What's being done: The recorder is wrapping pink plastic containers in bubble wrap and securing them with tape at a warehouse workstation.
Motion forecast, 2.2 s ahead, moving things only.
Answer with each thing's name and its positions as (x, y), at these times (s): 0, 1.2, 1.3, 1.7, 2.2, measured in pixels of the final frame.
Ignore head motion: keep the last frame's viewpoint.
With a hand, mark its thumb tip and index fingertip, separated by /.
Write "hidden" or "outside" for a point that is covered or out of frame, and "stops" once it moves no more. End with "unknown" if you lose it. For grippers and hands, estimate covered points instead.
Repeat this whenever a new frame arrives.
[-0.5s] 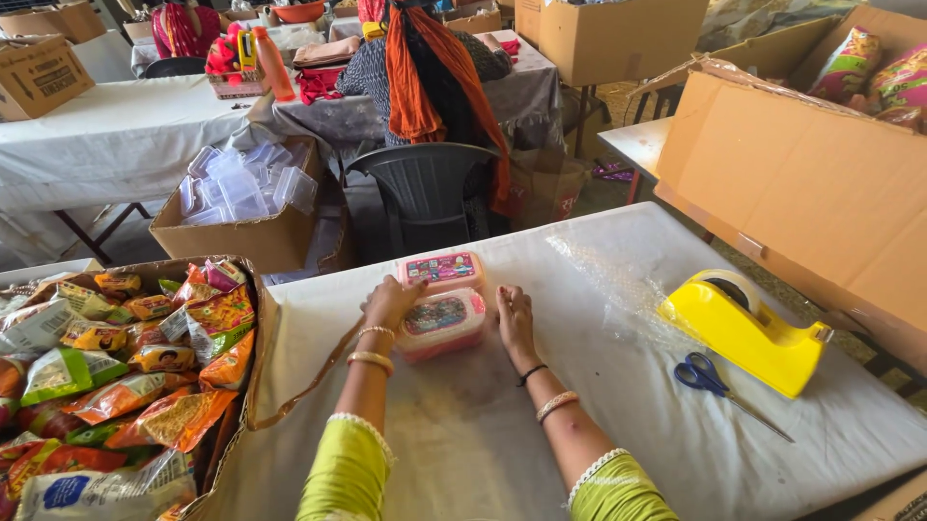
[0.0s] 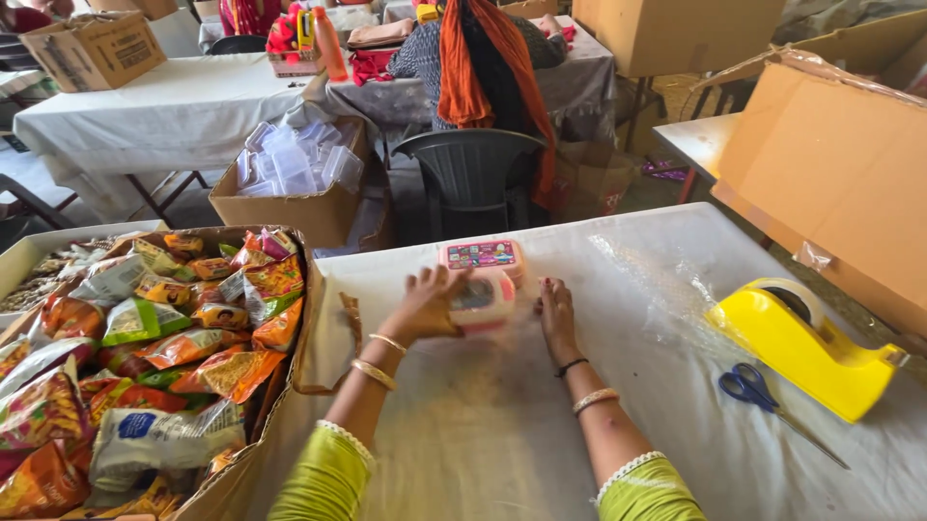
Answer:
pink plastic container with white-rimmed lid: (475, 300) (355, 272) stops
left hand: (460, 339)/(467, 263) (350, 344)/(349, 337) (345, 358)/(339, 351) (311, 428)/(300, 412) outside/(284, 511)
right hand: (546, 280)/(540, 281) (534, 283)/(534, 279) (535, 276)/(539, 277) (531, 273)/(537, 282) (439, 325)/(436, 324)

